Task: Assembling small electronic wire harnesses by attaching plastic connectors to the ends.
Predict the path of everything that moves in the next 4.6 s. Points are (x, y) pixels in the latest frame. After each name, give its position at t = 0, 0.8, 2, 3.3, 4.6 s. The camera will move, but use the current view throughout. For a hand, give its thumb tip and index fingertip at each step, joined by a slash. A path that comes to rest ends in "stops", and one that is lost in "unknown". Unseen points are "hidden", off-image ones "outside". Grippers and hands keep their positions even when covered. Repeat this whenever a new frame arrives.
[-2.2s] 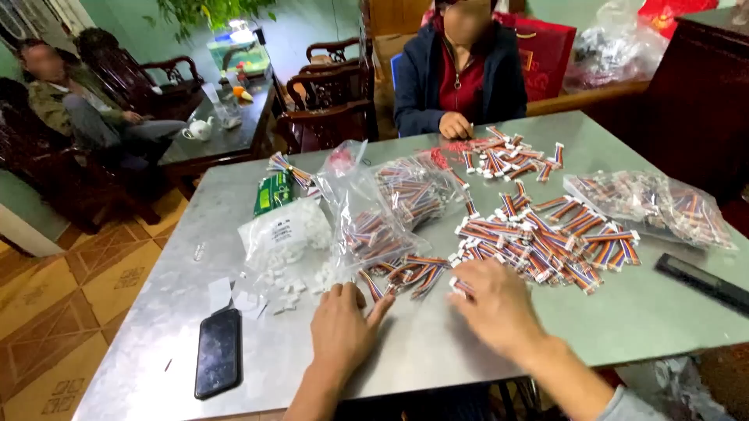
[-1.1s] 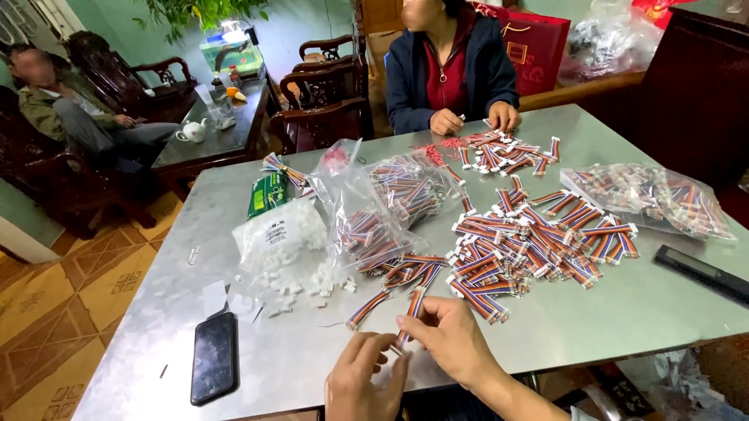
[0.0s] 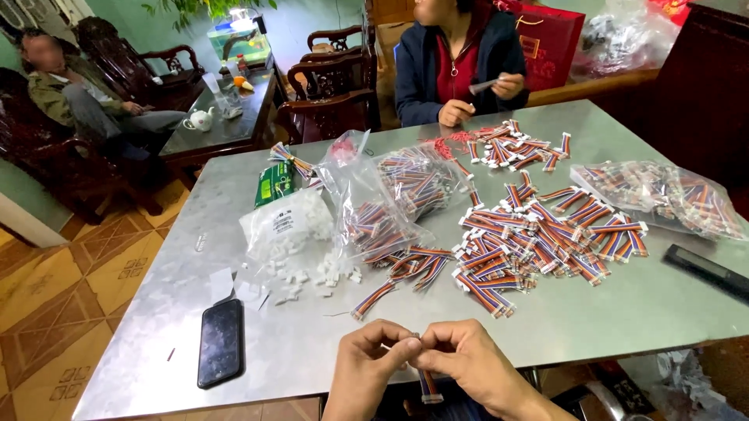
multicolored ribbon cable: (426, 374) (433, 330) (420, 331) (428, 339) (428, 340)
left hand: (418, 343)/(412, 346) (343, 310)/(342, 296) (398, 324)/(408, 312) (413, 339)/(419, 327) (407, 336)/(416, 329)
right hand: (407, 354)/(424, 367) (430, 328)/(429, 339) (419, 332)/(416, 340) (426, 338)/(431, 353) (418, 344)/(421, 358)

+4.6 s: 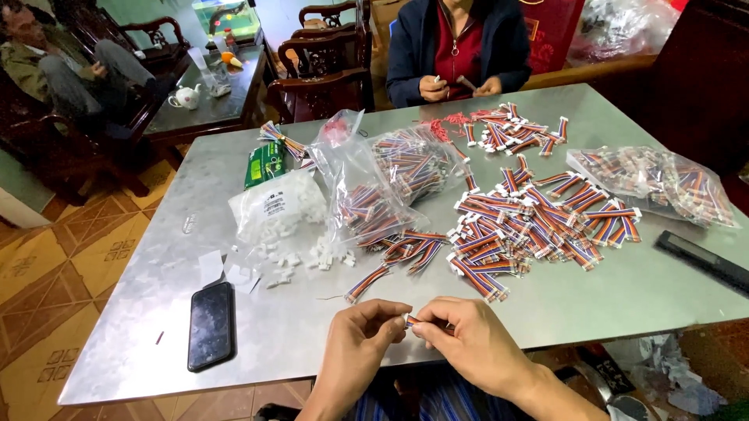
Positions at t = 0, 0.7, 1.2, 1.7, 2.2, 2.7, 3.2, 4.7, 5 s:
multicolored ribbon cable: (424, 324) (419, 328) (475, 264) hidden hidden hidden hidden hidden hidden
multicolored ribbon cable: (367, 282) (367, 282) (369, 283) (393, 295) (419, 309) (423, 344) (404, 322) (418, 314) (418, 314)
small white plastic connector: (407, 319) (438, 284) (457, 262) hidden hidden hidden hidden hidden hidden
left hand: (403, 319)/(412, 313) (409, 318)/(412, 331) (354, 299)/(354, 278) (393, 310)/(396, 313) (415, 335)/(415, 338) (411, 326)/(406, 315) (402, 310)/(398, 323) (398, 306)/(405, 302) (399, 307)/(407, 303)
right hand: (414, 327)/(416, 341) (415, 331)/(419, 346) (462, 267)/(465, 248) (402, 309)/(402, 303) (406, 321)/(418, 330) (407, 326)/(415, 332) (406, 325)/(405, 334) (417, 315)/(414, 325) (417, 316)/(415, 326)

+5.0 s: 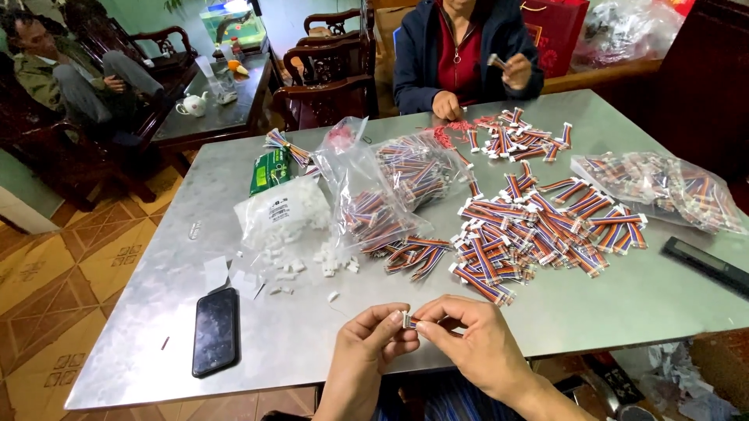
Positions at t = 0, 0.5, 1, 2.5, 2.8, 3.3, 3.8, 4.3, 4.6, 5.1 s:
multicolored ribbon cable: (420, 322) (424, 329) (423, 326) (419, 335) (462, 290) (473, 262) (477, 272) (481, 286) stops
multicolored ribbon cable: hidden hidden hidden hidden hidden hidden (410, 262) (416, 305) (422, 317) (424, 345)
small white plastic connector: (406, 319) (411, 325) (411, 328) (412, 332) (440, 287) (460, 267) (457, 271) stops
left hand: (401, 314)/(409, 311) (406, 325)/(414, 316) (411, 328)/(415, 322) (409, 324)/(412, 339) (431, 298)/(424, 280) (388, 296)/(399, 277) (393, 293)/(386, 254) (420, 327)/(421, 338) (425, 343)/(423, 355) (416, 336)/(410, 325)
right hand: (420, 324)/(417, 334) (422, 328)/(430, 343) (422, 325)/(424, 335) (416, 338)/(420, 347) (449, 295)/(451, 294) (469, 259)/(460, 251) (429, 262)/(432, 271) (412, 325)/(412, 326) (414, 331)/(420, 340) (411, 334)/(415, 343)

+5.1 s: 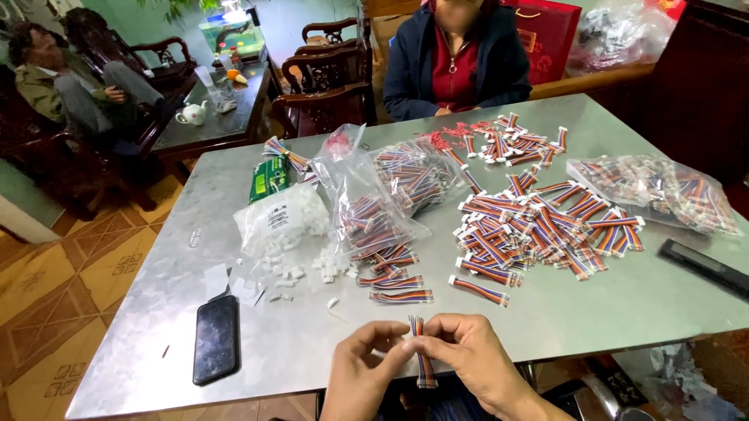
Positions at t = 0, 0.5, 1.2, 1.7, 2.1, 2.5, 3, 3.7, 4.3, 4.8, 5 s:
multicolored ribbon cable: (423, 351) (432, 374) (423, 328) (423, 327) (416, 329) (419, 330) stops
small white plastic connector: (332, 302) (332, 302) (363, 315) (386, 325) (402, 323) (406, 328) (409, 334) stops
left hand: (414, 342)/(409, 331) (415, 336)/(410, 344) (333, 303)/(334, 303) (390, 326)/(392, 323) (397, 320)/(405, 313) (402, 322)/(411, 317) (407, 336)/(413, 324) (406, 333)/(411, 324) (408, 331)/(413, 323) (406, 332)/(415, 329) (407, 327)/(415, 329)
right hand: (409, 340)/(414, 349) (414, 353)/(429, 364) (421, 328)/(426, 341) (421, 328)/(422, 337) (417, 330)/(415, 340) (418, 332)/(418, 342) (424, 337)/(426, 351) (420, 336)/(416, 345) (415, 337)/(420, 350) (418, 338)/(413, 340) (418, 338)/(421, 348)

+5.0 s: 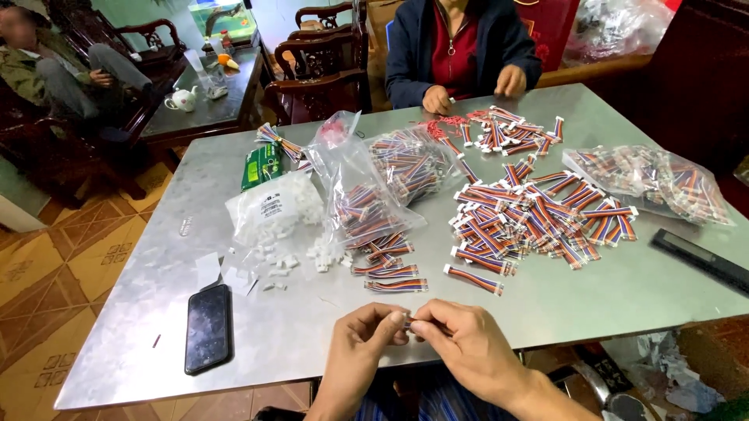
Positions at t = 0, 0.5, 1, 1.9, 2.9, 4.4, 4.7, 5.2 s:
multicolored ribbon cable: (415, 322) (411, 327) (413, 333) hidden hidden (468, 266) stops
multicolored ribbon cable: hidden hidden hidden (402, 270) (410, 271) (410, 320) (402, 317) (421, 307)
small white plastic connector: (405, 320) (403, 325) hidden hidden hidden (442, 258) stops
left hand: (402, 314)/(410, 316) (403, 316)/(403, 336) (408, 319)/(405, 336) (359, 319)/(356, 306) (385, 316)/(382, 306) (406, 310)/(405, 319) (398, 308)/(395, 320) (324, 277)/(324, 256)
right hand: (414, 325)/(416, 335) (412, 331)/(418, 341) (409, 337)/(419, 350) (418, 289)/(424, 286) (414, 290)/(413, 288) (409, 321)/(412, 334) (406, 318)/(405, 331) (421, 310)/(424, 323)

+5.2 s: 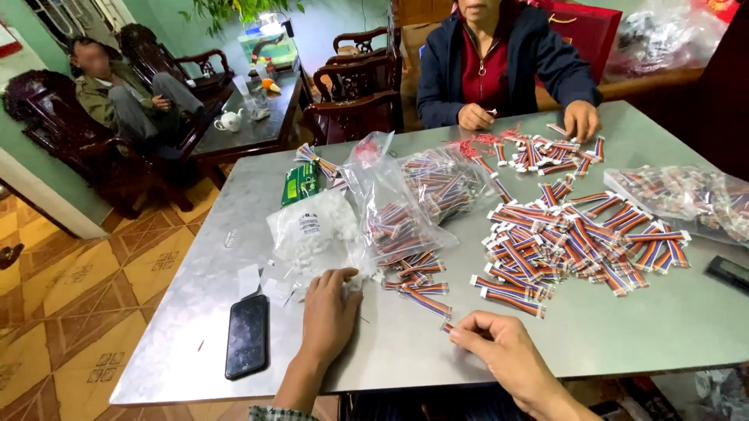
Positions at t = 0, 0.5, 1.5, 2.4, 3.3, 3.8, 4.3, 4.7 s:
multicolored ribbon cable: (452, 329) (460, 332) (448, 333) (449, 349) (452, 348) (453, 347) (453, 342) (445, 349)
small white plastic connector: hidden hidden (430, 334) (438, 347) (440, 347) (442, 345) (439, 341) hidden
left hand: (356, 294)/(356, 273) (381, 314)/(367, 309) (424, 329)/(432, 325) (434, 340)/(443, 337) (437, 348)/(447, 345) (435, 345)/(446, 338) (435, 340)/(444, 334) (440, 347)/(443, 360)
right hand: (452, 332)/(455, 345) (461, 336)/(465, 347) (452, 336)/(452, 347) (452, 347)/(456, 368) (448, 350)/(448, 353) (447, 353)/(450, 364) (448, 346)/(449, 362) (443, 354)/(446, 368)

